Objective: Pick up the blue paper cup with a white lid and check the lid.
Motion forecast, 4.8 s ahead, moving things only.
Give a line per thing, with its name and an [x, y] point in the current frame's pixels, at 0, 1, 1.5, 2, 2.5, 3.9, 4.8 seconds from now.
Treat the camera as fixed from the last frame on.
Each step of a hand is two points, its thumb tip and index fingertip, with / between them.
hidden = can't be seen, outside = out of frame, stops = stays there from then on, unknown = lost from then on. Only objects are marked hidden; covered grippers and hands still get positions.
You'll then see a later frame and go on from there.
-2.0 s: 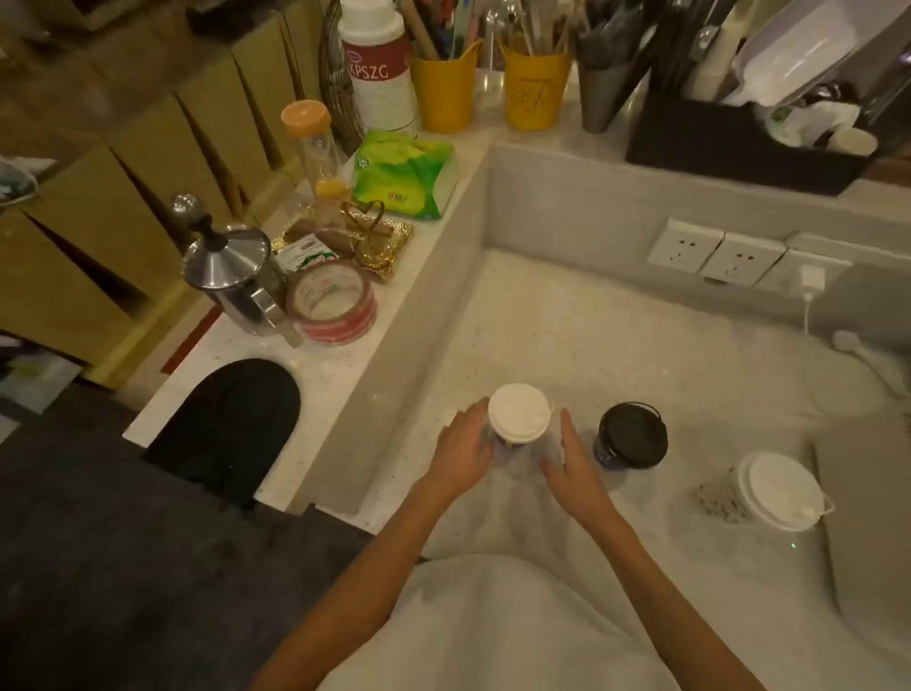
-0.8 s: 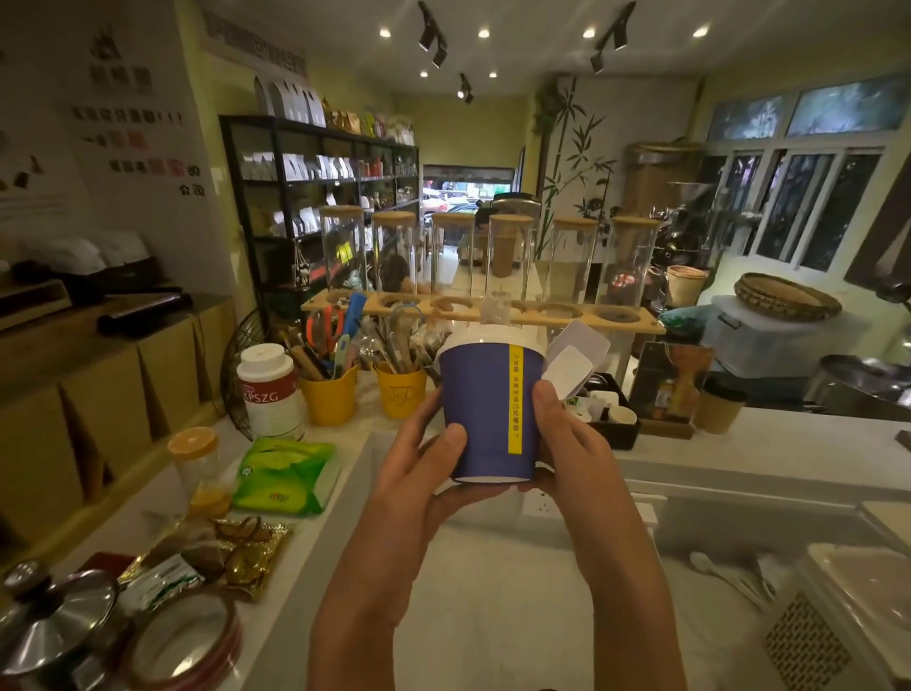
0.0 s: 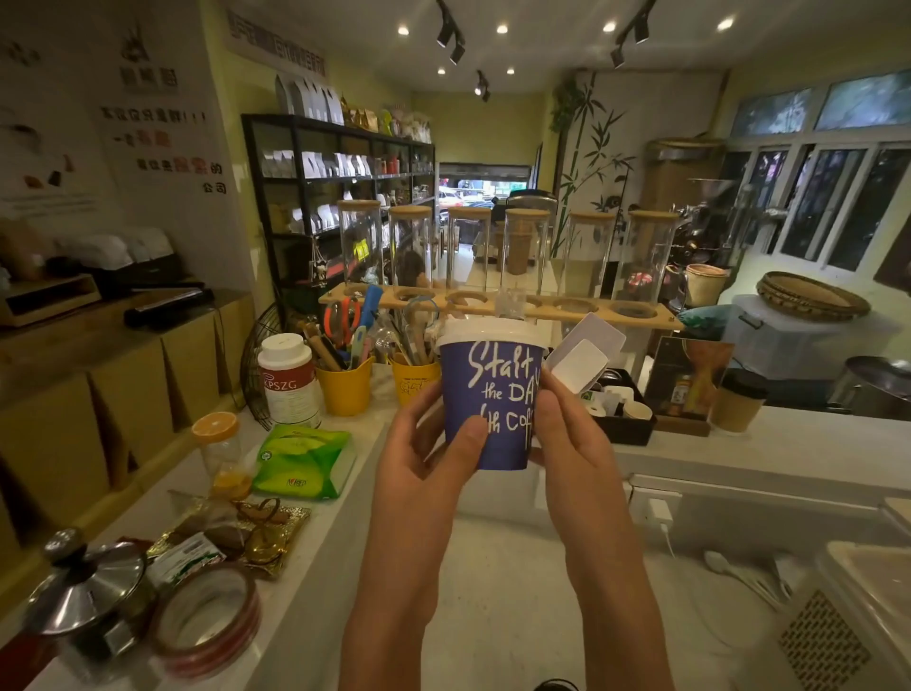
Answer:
blue paper cup with white lid: [491, 395] [477, 412] [480, 417] [473, 415] [474, 417] [481, 405] [479, 420]
left hand: [486, 429]/[449, 374] [495, 431]/[431, 370] [510, 457]/[442, 368] [532, 450]/[424, 375] [518, 430]/[417, 372] [521, 432]/[436, 364] [532, 449]/[426, 374]
right hand: [545, 389]/[531, 367] [512, 417]/[513, 372] [519, 416]/[527, 359] [600, 382]/[567, 369] [599, 381]/[553, 368] [560, 385]/[553, 370] [565, 394]/[537, 374]

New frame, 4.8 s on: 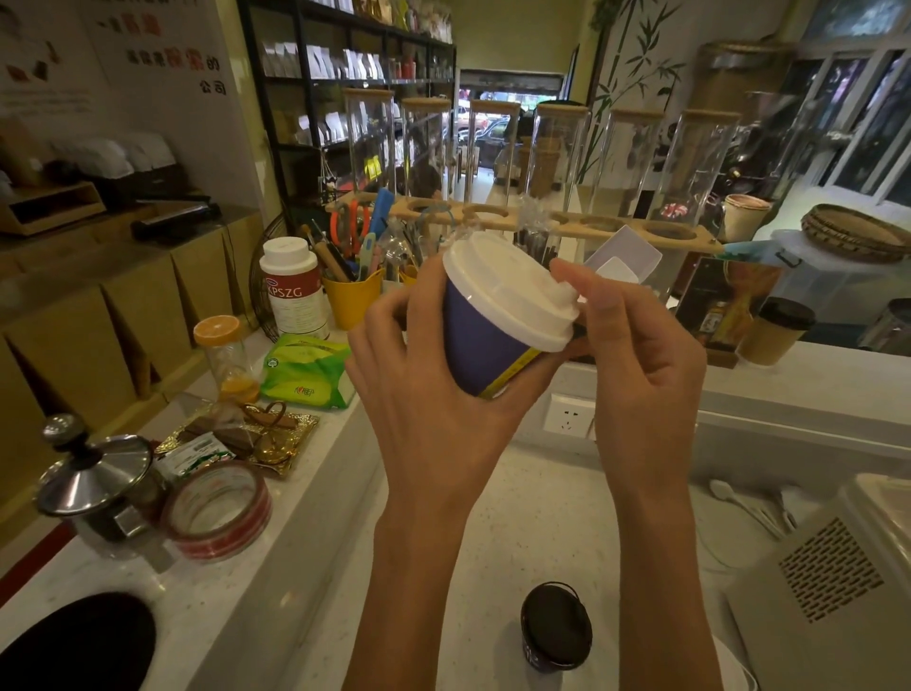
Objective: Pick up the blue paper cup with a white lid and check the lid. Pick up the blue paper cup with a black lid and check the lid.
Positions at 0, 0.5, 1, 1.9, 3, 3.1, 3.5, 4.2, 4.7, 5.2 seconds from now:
blue paper cup with white lid: [501, 313] [533, 387] [506, 376] [451, 522] [439, 648] stops
blue paper cup with black lid: [554, 628] [554, 628] [554, 628] [554, 628] [554, 628] [554, 628] [554, 628] [623, 325] [666, 234] [691, 266]
left hand: [562, 347]/[441, 257] [533, 332]/[568, 341] [548, 352]/[499, 306] [489, 565]/[424, 475] outside/[391, 684] outside outside/[501, 635] [590, 318]/[563, 303] [581, 263]/[582, 268] [657, 338]/[592, 246]
right hand: [607, 284]/[574, 261] [607, 246]/[574, 259] [569, 264]/[529, 280] [496, 492]/[466, 473] outside/[468, 677] outside outside/[622, 655] [612, 354]/[661, 284] [653, 314]/[706, 222] [677, 295]/[637, 284]

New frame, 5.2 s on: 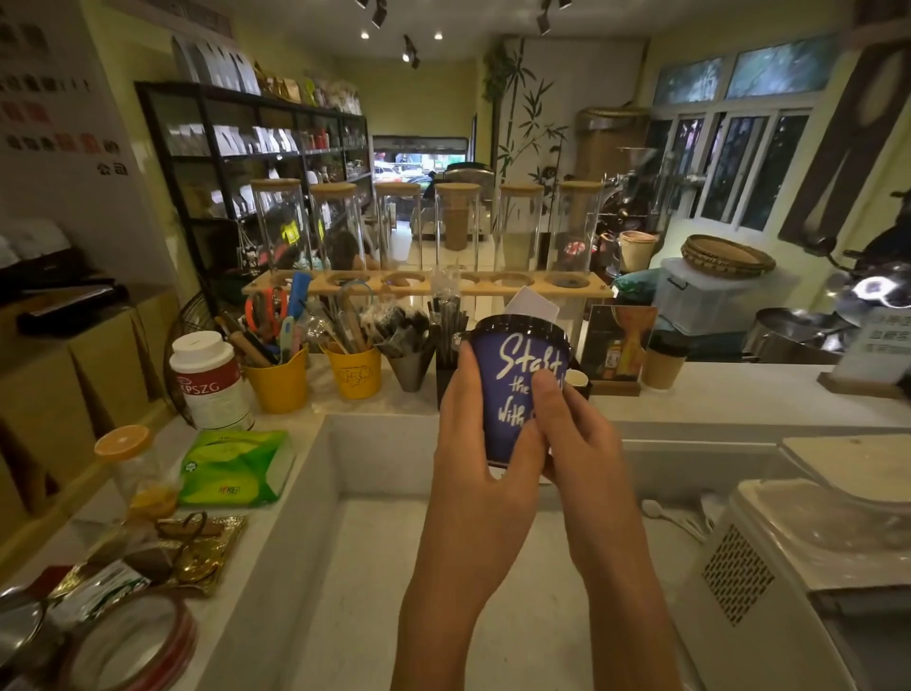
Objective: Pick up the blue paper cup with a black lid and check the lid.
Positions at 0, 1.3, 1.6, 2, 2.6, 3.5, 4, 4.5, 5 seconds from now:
blue paper cup with black lid: [517, 388] [502, 405] [504, 408] [467, 416] [453, 408] [425, 417] [412, 384] [422, 399] [492, 424]
left hand: [535, 414]/[473, 339] [493, 399]/[482, 378] [529, 426]/[462, 356] [503, 461]/[440, 362] [492, 437]/[421, 365] [417, 371]/[404, 361] [488, 394]/[386, 353] [473, 422]/[361, 368] [539, 460]/[448, 384]
right hand: [539, 382]/[517, 364] [553, 388]/[517, 374] [546, 393]/[511, 374] [525, 404]/[523, 358] [512, 420]/[511, 388] [543, 380]/[516, 368] [506, 327]/[489, 320] [531, 364]/[509, 355] [548, 409]/[543, 394]

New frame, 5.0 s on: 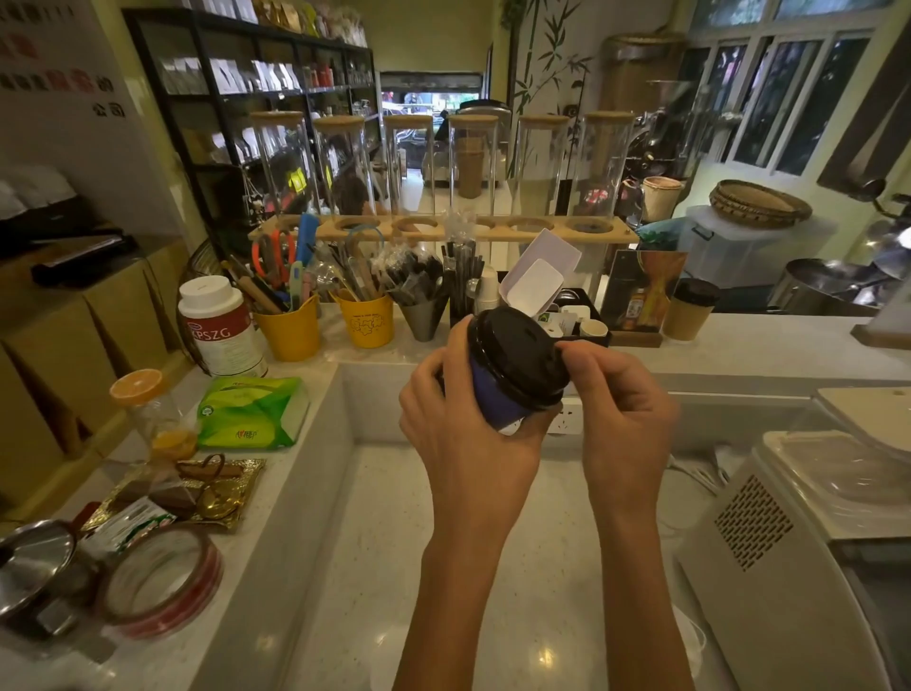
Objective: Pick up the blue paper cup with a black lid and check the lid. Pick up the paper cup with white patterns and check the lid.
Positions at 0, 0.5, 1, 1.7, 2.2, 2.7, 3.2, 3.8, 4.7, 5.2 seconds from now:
blue paper cup with black lid: [512, 368] [547, 386] [525, 375] [522, 418] [536, 631] stops
white jasmine-patterned paper cup: [689, 644] [689, 644] [689, 644] [689, 644] [689, 644] [689, 644] outside [772, 409] [641, 321] [635, 342]
left hand: [561, 405]/[466, 326] [605, 413]/[518, 351] [591, 403]/[486, 333] [574, 443]/[485, 381] [531, 668]/[516, 610] outside outside/[637, 623] [690, 455]/[652, 425] [659, 391]/[594, 291] [684, 411]/[615, 290]
right hand: [573, 352]/[568, 336] [650, 321]/[600, 340] [581, 325]/[562, 339] [546, 397]/[549, 364] [522, 678]/[548, 600] outside/[599, 637] outside/[715, 645] [687, 439]/[687, 394] [696, 334]/[699, 266] [757, 361]/[760, 277]

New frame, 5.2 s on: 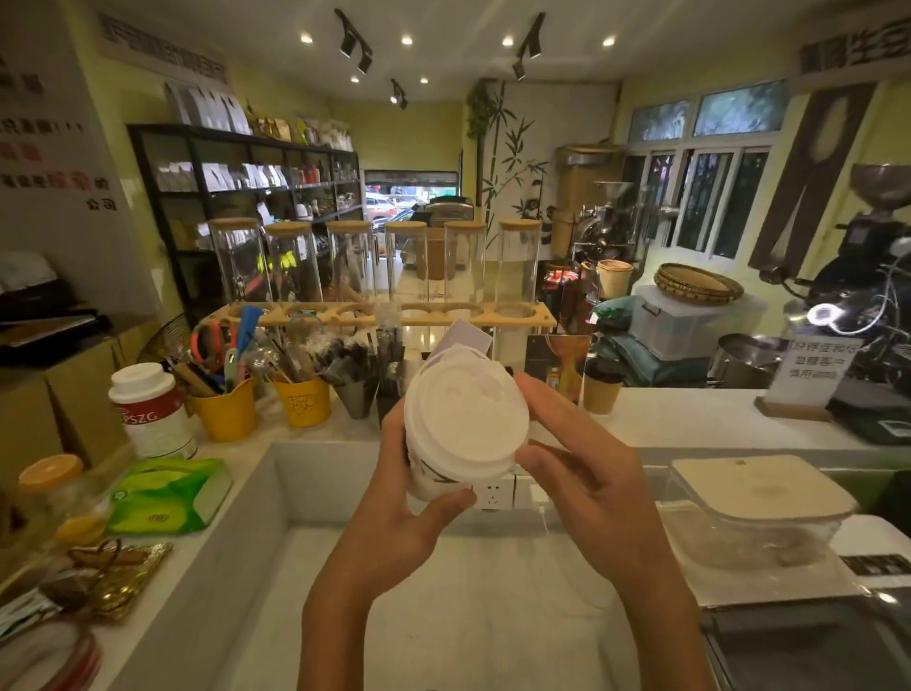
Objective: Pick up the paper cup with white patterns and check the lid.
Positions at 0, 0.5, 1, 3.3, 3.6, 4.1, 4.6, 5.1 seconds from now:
white jasmine-patterned paper cup: [461, 425] [484, 484] [487, 503] [485, 481] [522, 474] [546, 492] [548, 525] [536, 456]
left hand: [484, 484]/[426, 384] [503, 551]/[466, 431] [498, 530]/[472, 455] [524, 491]/[468, 426] [558, 553]/[506, 430] [577, 575]/[523, 435] [563, 496]/[583, 499] [568, 500]/[504, 413]
right hand: [518, 441]/[523, 375] [542, 472]/[528, 427] [579, 415]/[551, 410] [551, 386]/[523, 374] [579, 402]/[562, 398] [611, 430]/[603, 424] [651, 376]/[600, 402] [595, 386]/[551, 396]

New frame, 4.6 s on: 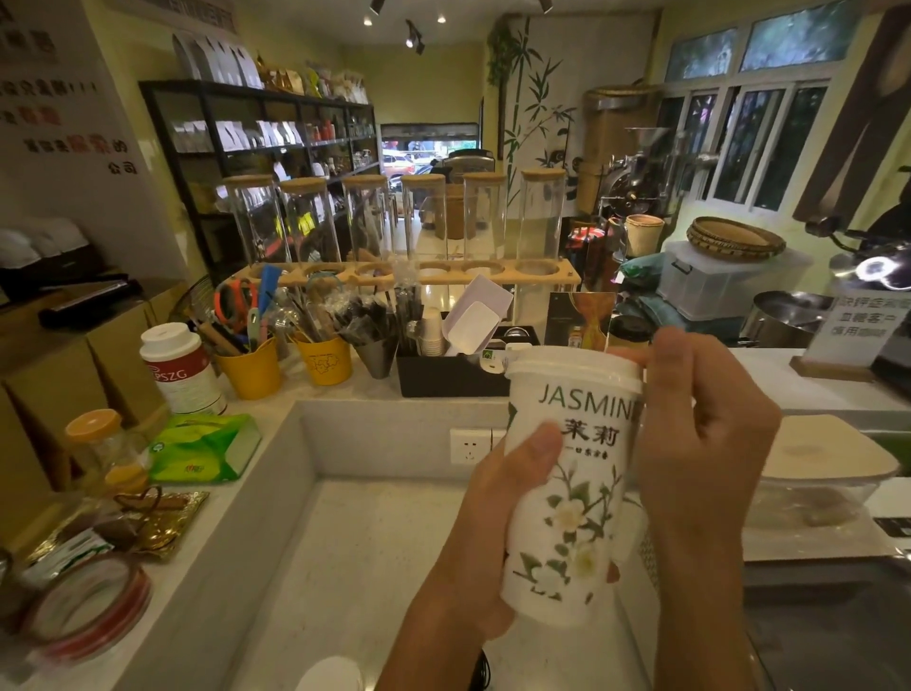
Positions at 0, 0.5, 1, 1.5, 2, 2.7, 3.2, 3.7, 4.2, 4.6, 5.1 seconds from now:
white jasmine-patterned paper cup: [568, 482] [556, 411] [533, 407] [518, 380] [521, 377] [550, 400] [659, 446] [803, 303] [723, 341] [683, 337] [696, 333]
left hand: [584, 452]/[605, 456] [589, 457]/[523, 369] [553, 451]/[486, 354] [456, 357]/[479, 336] [476, 379]/[467, 334] [522, 452]/[497, 374] [640, 458]/[610, 401] [802, 319]/[773, 272] [727, 370]/[703, 325] [682, 371]/[657, 340] [675, 362]/[681, 368]
right hand: [686, 326]/[627, 355] [622, 340]/[574, 351] [556, 340]/[533, 308] [547, 345]/[516, 312] [565, 357]/[514, 348] [559, 466]/[569, 368] [683, 444]/[654, 410] [794, 328]/[822, 272] [708, 366]/[727, 333] [676, 360]/[694, 328] [730, 362]/[722, 359]

